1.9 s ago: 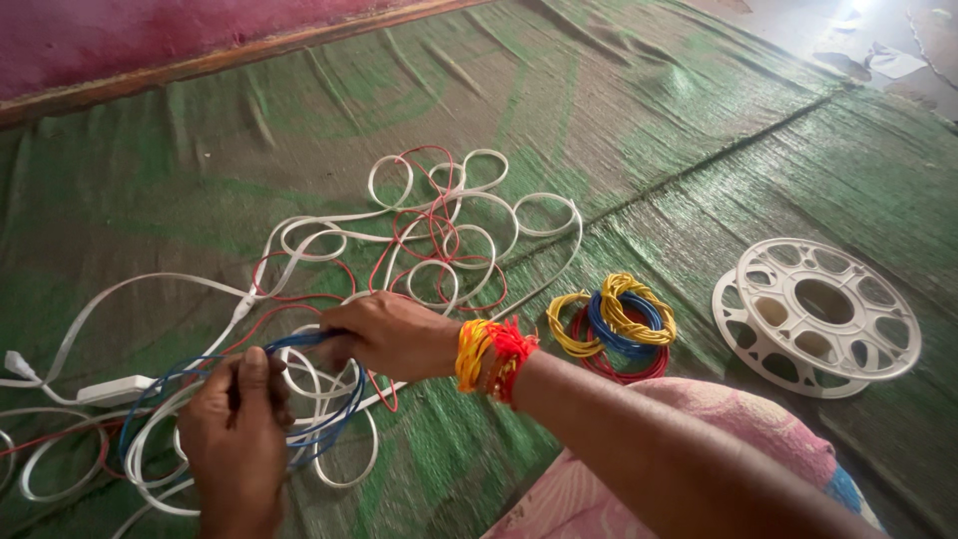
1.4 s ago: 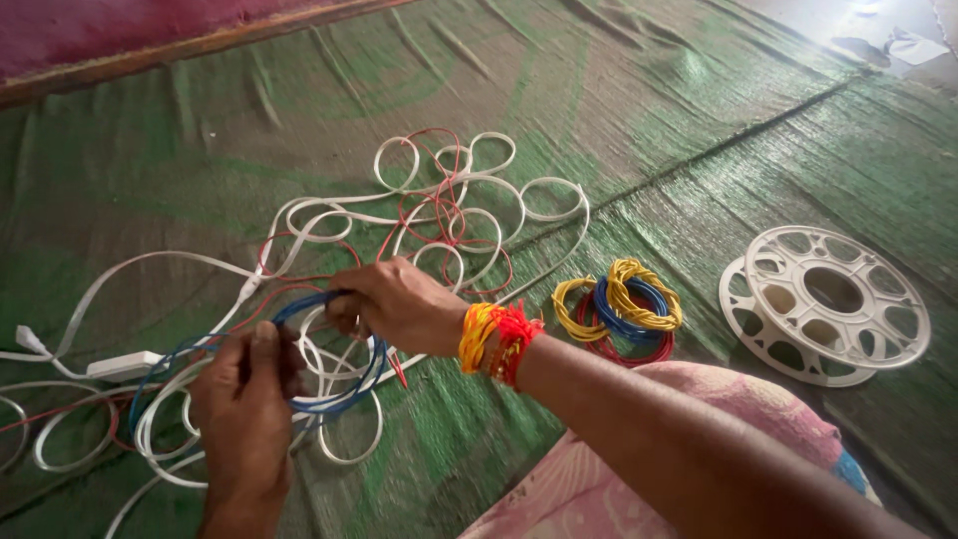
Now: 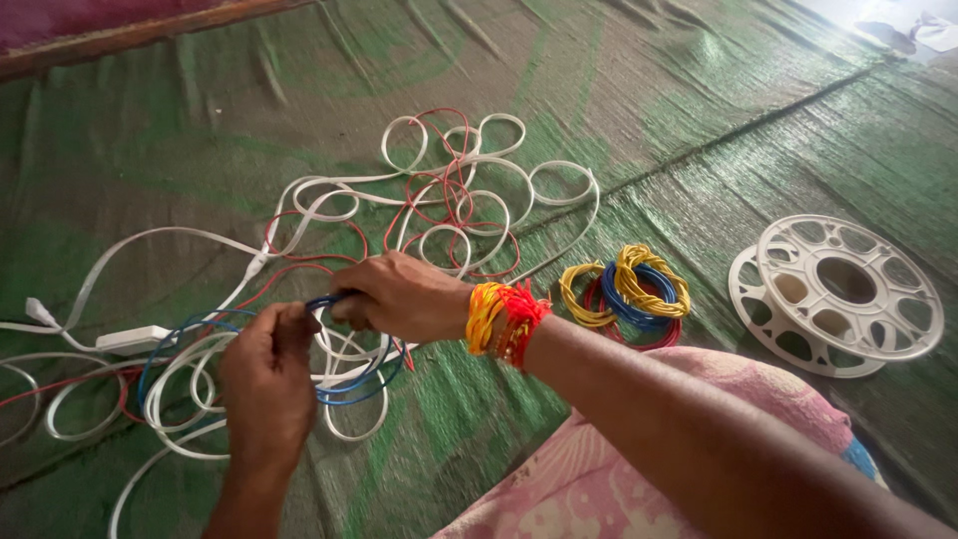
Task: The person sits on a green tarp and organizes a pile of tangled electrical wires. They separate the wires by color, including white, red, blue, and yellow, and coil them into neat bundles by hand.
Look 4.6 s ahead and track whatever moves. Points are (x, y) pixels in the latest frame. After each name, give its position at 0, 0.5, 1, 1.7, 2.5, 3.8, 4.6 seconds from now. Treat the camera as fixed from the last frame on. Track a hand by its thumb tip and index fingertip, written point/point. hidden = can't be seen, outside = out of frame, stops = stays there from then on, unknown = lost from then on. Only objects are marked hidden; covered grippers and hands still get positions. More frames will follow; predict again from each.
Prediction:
blue wire coil: (344, 352) (323, 340) (326, 333) (347, 344) (341, 343) (347, 365) (335, 347)
left hand: (302, 304)/(307, 327) (262, 302)/(280, 330) (261, 305)/(287, 322) (287, 301)/(318, 334) (282, 305)/(304, 334) (326, 316)/(331, 328) (283, 304)/(295, 327)
right hand: (341, 315)/(352, 313) (339, 304)/(336, 304) (341, 286)/(333, 295) (351, 310)/(346, 302) (342, 302)/(340, 295) (370, 326)/(333, 315) (341, 307)/(343, 315)

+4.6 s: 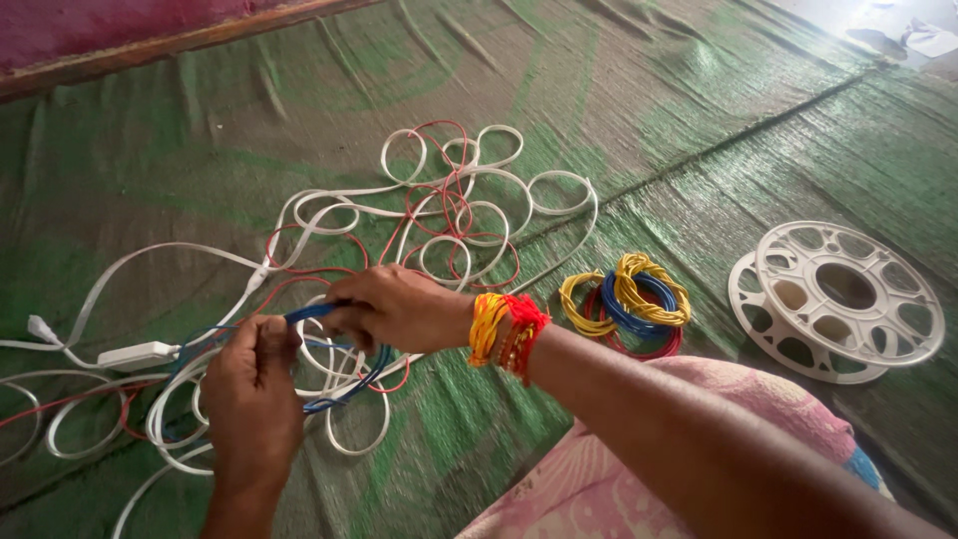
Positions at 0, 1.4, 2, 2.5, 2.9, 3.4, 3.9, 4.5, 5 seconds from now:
blue wire coil: (332, 359) (331, 368) (316, 358) (318, 355) (318, 355) (337, 367) (347, 389) (313, 369) (310, 364)
left hand: (280, 318)/(291, 340) (293, 319)/(296, 334) (270, 312)/(281, 340) (263, 311)/(280, 340) (267, 313)/(283, 335) (290, 319)/(316, 344) (315, 332)/(316, 335) (286, 314)/(283, 331) (256, 309)/(271, 335)
right hand: (337, 319)/(340, 327) (325, 326)/(342, 335) (337, 316)/(343, 325) (332, 305)/(322, 303) (336, 303)/(315, 285) (353, 302)/(337, 293) (338, 327)/(325, 315) (321, 326)/(335, 339) (316, 315)/(317, 339)

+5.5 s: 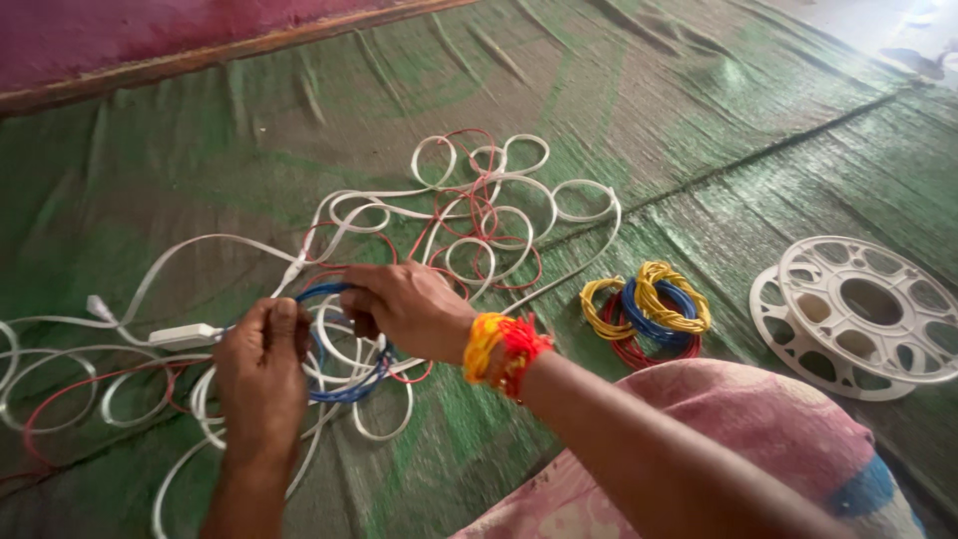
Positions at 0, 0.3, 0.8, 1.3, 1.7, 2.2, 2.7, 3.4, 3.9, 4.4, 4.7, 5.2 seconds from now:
blue wire coil: (338, 344) (338, 347) (336, 346) (322, 350) (297, 355) (315, 358) (329, 360) (335, 379) (319, 372) (304, 361) stops
left hand: (290, 301)/(307, 327) (282, 314)/(305, 338) (280, 315)/(303, 331) (268, 322)/(294, 337) (245, 335)/(266, 339) (266, 335)/(285, 340) (277, 340)/(301, 333) (281, 332)/(311, 352) (279, 329)/(280, 337) (252, 324)/(263, 342) (242, 324)/(260, 343) (236, 324)/(257, 339)
right hand: (349, 293)/(349, 298) (350, 299)/(359, 310) (347, 300)/(343, 297) (337, 312)/(330, 308) (311, 321)/(299, 299) (313, 317)/(317, 306) (316, 309)/(332, 306) (325, 329)/(312, 324) (317, 337)/(323, 326) (313, 326)/(325, 317) (312, 319)/(330, 316) (310, 314)/(324, 308)

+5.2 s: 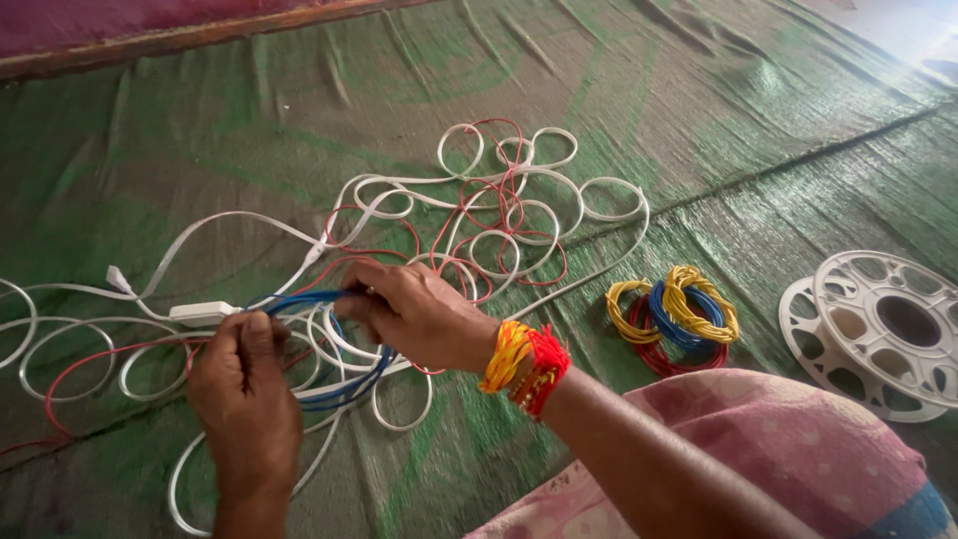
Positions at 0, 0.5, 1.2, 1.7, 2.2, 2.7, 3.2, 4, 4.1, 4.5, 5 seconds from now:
blue wire coil: (328, 350) (325, 356) (336, 343) (357, 367) (365, 377) (365, 382) (354, 373) (317, 349) stops
left hand: (259, 313)/(278, 330) (252, 319)/(277, 338) (265, 323)/(300, 327) (336, 324)/(333, 314) (352, 331)/(349, 329) (345, 337)/(351, 344) (336, 334)/(335, 337) (270, 317)/(285, 318) (269, 315)/(290, 318) (265, 318)/(284, 321) (252, 318)/(275, 322)
right hand: (339, 308)/(351, 302) (352, 351)/(342, 319) (360, 293)/(341, 294) (364, 325)/(366, 328) (362, 338)/(316, 265) (364, 345)/(312, 292) (356, 351)/(353, 337) (338, 321)/(352, 304) (336, 320)/(345, 299) (332, 321)/(340, 301) (338, 323)/(354, 313)

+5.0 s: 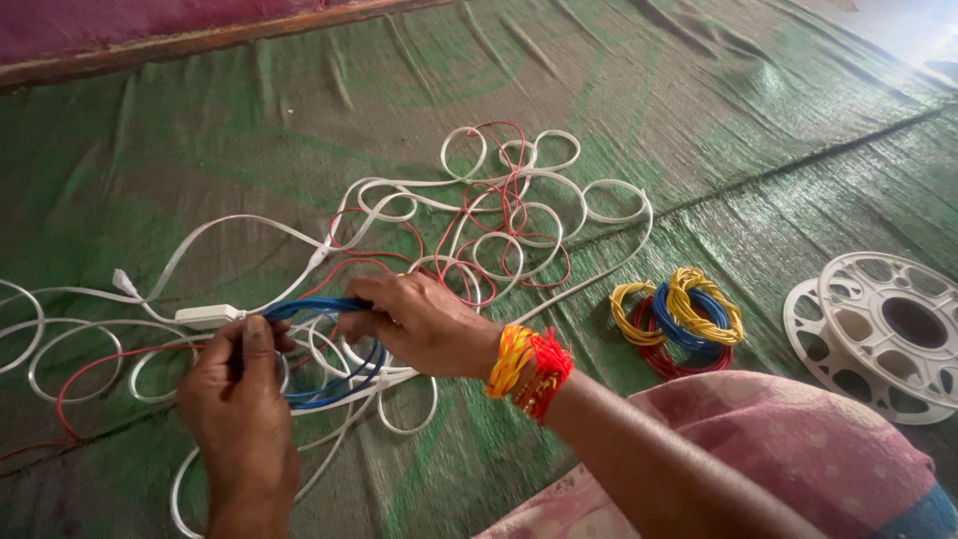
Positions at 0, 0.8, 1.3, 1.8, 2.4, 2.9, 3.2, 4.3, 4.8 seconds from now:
blue wire coil: (319, 353) (349, 346) (369, 380) (350, 370) (327, 362) (330, 360) (334, 358) (354, 346) (372, 347)
left hand: (258, 322)/(281, 325) (285, 331)/(302, 324) (346, 336)/(354, 334) (328, 344)/(332, 330) (298, 322)/(301, 331) (288, 320)/(300, 341) (273, 323)/(300, 340) (290, 330)/(322, 338) (310, 329)/(335, 324)
right hand: (343, 326)/(359, 317) (369, 303)/(366, 298) (364, 342)/(351, 327) (365, 349)/(353, 330) (371, 338)/(381, 327) (356, 327)/(356, 314) (351, 318)/(353, 333) (381, 305)/(380, 309) (388, 313)/(375, 307)

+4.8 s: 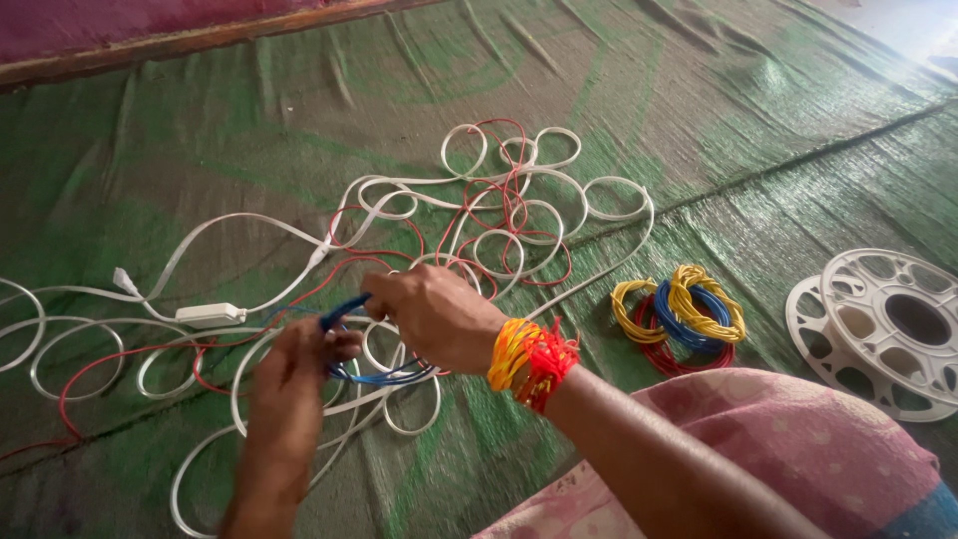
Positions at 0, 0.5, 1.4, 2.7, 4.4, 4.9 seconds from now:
blue wire coil: (374, 344) (377, 372) (348, 357) (301, 332) (234, 298) (237, 306)
left hand: (313, 326)/(337, 322) (350, 331)/(352, 336) (314, 324)/(312, 333) (243, 317)/(259, 332) (146, 283)/(182, 296) (154, 288)/(196, 306)
right hand: (390, 310)/(378, 304) (378, 340)/(368, 335) (372, 339)/(369, 329) (389, 255)/(379, 265) unknown

